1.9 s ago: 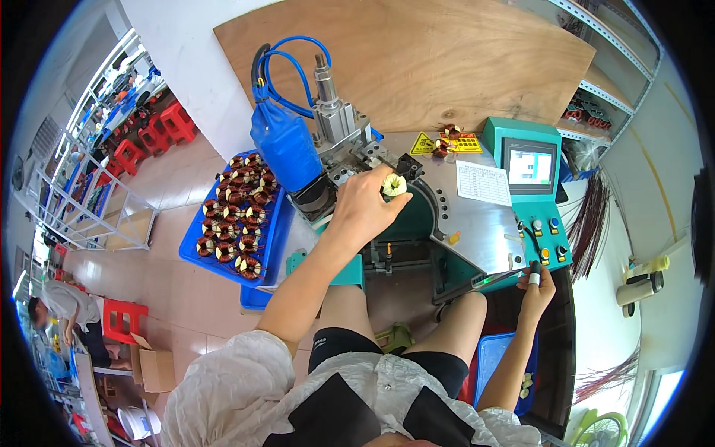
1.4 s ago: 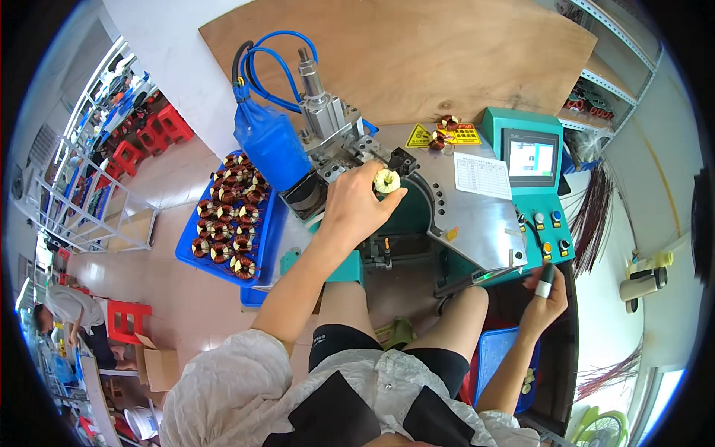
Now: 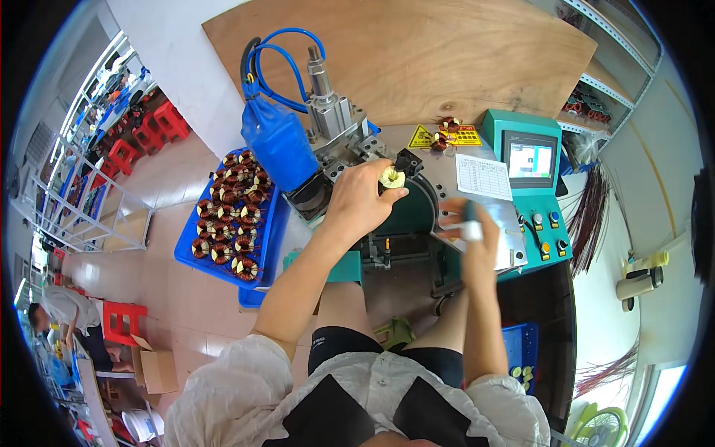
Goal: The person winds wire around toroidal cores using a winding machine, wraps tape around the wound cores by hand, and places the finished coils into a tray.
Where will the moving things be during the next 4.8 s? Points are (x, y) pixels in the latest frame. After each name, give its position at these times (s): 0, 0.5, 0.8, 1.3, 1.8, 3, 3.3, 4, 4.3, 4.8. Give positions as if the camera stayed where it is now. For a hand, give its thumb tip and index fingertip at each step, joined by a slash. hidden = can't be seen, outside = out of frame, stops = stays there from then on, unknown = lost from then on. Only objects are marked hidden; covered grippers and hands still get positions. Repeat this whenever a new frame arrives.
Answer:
red copper wire strand: hidden hidden hidden (586, 368) (544, 311) (478, 66) (419, 155) (397, 222) (411, 159) (395, 204)
left hand: (401, 193)/(386, 166) (404, 191)/(388, 166) (410, 193)/(394, 166) (396, 264)/(407, 251) (427, 299)/(433, 283) (381, 189)/(379, 177) (386, 189)/(377, 177) (384, 187)/(378, 177) (387, 187)/(381, 176) (383, 188)/(376, 171)
right hand: (467, 211)/(453, 202) (563, 241)/(569, 241) (566, 254)/(571, 254) (559, 363)/(556, 356) (494, 312)/(486, 311) (422, 140)/(415, 129) (434, 145)/(428, 135) (393, 265)/(386, 249) (423, 165)/(417, 150) (402, 236)/(400, 212)

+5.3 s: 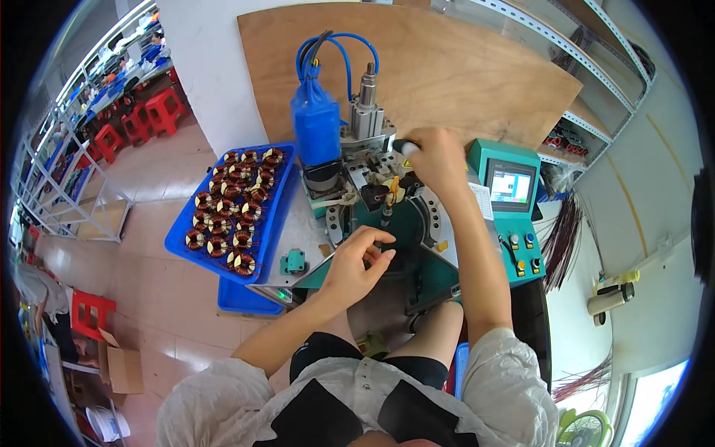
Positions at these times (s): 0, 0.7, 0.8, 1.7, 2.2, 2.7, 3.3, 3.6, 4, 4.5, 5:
red copper wire strand: (394, 168) (409, 241) (399, 171) (396, 167) (392, 226) (386, 196) (396, 197) (383, 197) (399, 210) (381, 197) (376, 195)
left hand: (387, 253)/(386, 239) (397, 243)/(404, 240) (399, 244)/(405, 238) (399, 245)/(404, 237) (395, 231)/(403, 231) (385, 227)/(381, 216) (395, 236)/(400, 227) (384, 228)/(384, 211) (402, 227)/(408, 223) (382, 222)/(378, 204) (381, 211)/(379, 201)
right hand: (408, 150)/(403, 142) (426, 214)/(422, 197) (419, 159)/(416, 149) (408, 148)/(402, 136) (403, 278)/(397, 261) (402, 163)/(398, 158) (425, 175)/(418, 163) (425, 175)/(417, 157) (425, 239)/(411, 216) (409, 178)/(401, 166) (509, 300)/(509, 288)

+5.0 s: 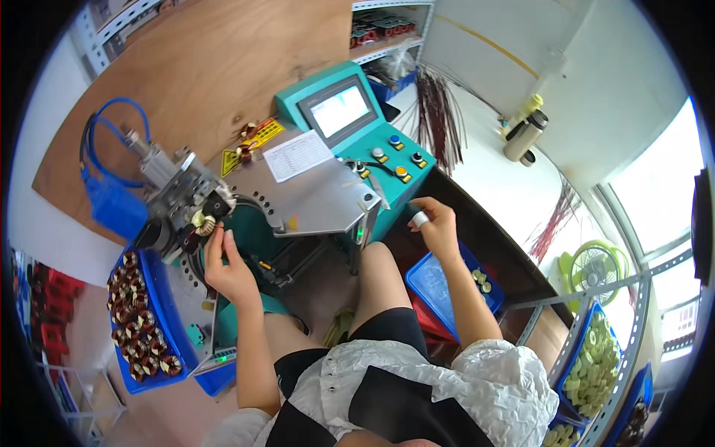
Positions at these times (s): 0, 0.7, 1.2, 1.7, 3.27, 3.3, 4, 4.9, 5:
long dark copper wire strand: hidden (460, 124) (471, 143) (335, 160) (149, 145) (153, 142) (190, 208) (231, 251) (228, 247)
left hand: (226, 234)/(220, 226) (284, 303)/(288, 297) (319, 298)/(323, 292) (313, 259)/(307, 252) (198, 228)/(193, 227) (199, 229)/(193, 227) (206, 229)/(199, 223) stops
right hand: (415, 215)/(407, 204) (466, 150)/(469, 151) (479, 178)/(475, 176) (322, 271)/(314, 261) (175, 201)/(155, 198) (176, 199)/(157, 196) (174, 183)/(159, 176) (265, 279)/(245, 272) (260, 267)/(238, 261)

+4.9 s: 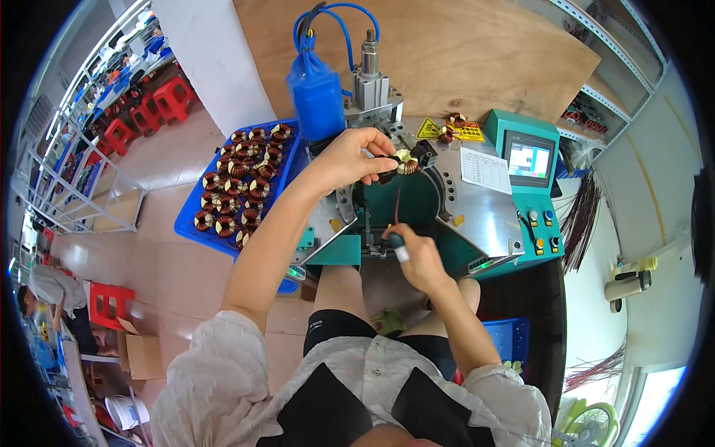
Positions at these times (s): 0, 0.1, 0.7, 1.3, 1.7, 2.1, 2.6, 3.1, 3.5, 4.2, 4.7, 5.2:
long dark copper wire strand: (398, 201) (404, 197) (427, 187) (420, 196) (406, 200) (422, 148) (405, 204) (414, 146) (409, 205) (407, 188) (417, 153) (410, 189)
left hand: (394, 165)/(390, 155) (396, 166)/(391, 156) (398, 166)/(393, 157) (388, 199)/(393, 194) (404, 207)/(409, 201) (406, 213)/(415, 208) (405, 203)/(411, 203) (410, 209)/(407, 196) (411, 201)/(417, 204) (404, 198)/(402, 186) (411, 208)/(418, 198) (412, 208)/(413, 200)
right hand: (401, 243)/(391, 226) (418, 233)/(406, 214) (428, 209)/(423, 192) (441, 117)/(436, 111) (401, 246)/(403, 230) (444, 135)/(441, 125) (398, 255)/(396, 234) (439, 117)/(438, 108) (412, 253)/(412, 228) (443, 193)/(438, 170) (441, 147)/(433, 134) (449, 223)/(433, 191)

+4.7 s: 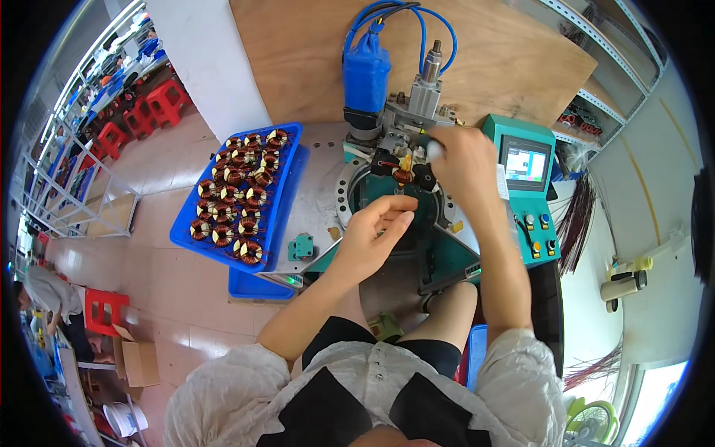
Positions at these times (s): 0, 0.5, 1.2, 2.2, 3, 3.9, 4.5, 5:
pale yellow toroidal core: (403, 171) (403, 171) (403, 171) (403, 171) (385, 181) (426, 162) (405, 161) (399, 165)
long dark copper wire strand: (411, 160) (405, 195) (394, 175) (393, 176) hidden hidden (394, 156) (391, 161)
left hand: (407, 216)/(413, 205) (407, 214)/(408, 206) (396, 199)/(394, 188) (392, 192)/(395, 196) (373, 189)/(391, 177) (413, 169)/(429, 149) (401, 186)/(417, 159) (396, 187)/(414, 164)
right hand: (435, 153)/(427, 140) (444, 229)/(428, 198) (419, 161)/(409, 149) (502, 232)/(505, 214) (548, 251)/(558, 235) (443, 159)/(436, 151) (428, 169)/(420, 159) (438, 180)/(426, 165)

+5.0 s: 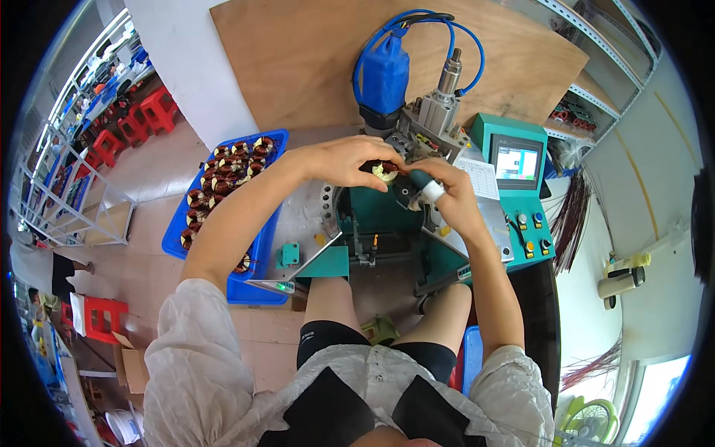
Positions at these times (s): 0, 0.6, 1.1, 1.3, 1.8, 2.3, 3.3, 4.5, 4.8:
long dark copper wire strand: (378, 165) (381, 166) hidden hidden hidden hidden hidden (393, 173) (393, 173)
red copper wire strand: hidden hidden hidden hidden (579, 362) (442, 274) (403, 68) (382, 208) (383, 175)
left hand: (383, 192)/(401, 168) (385, 191)/(402, 171) (384, 190)/(404, 172) (365, 182)/(384, 165) (361, 183)/(387, 152) (431, 288)/(441, 274) (409, 134)/(410, 135) (387, 226)/(390, 230) (388, 172)/(373, 176)
right hand: (425, 183)/(413, 169) (550, 241)/(553, 241) (544, 250)/(547, 251) (536, 289)/(540, 282) (553, 362)/(549, 358) (407, 312)/(402, 304) (408, 178)/(401, 162) (414, 210)/(402, 179) (417, 211)/(404, 179)

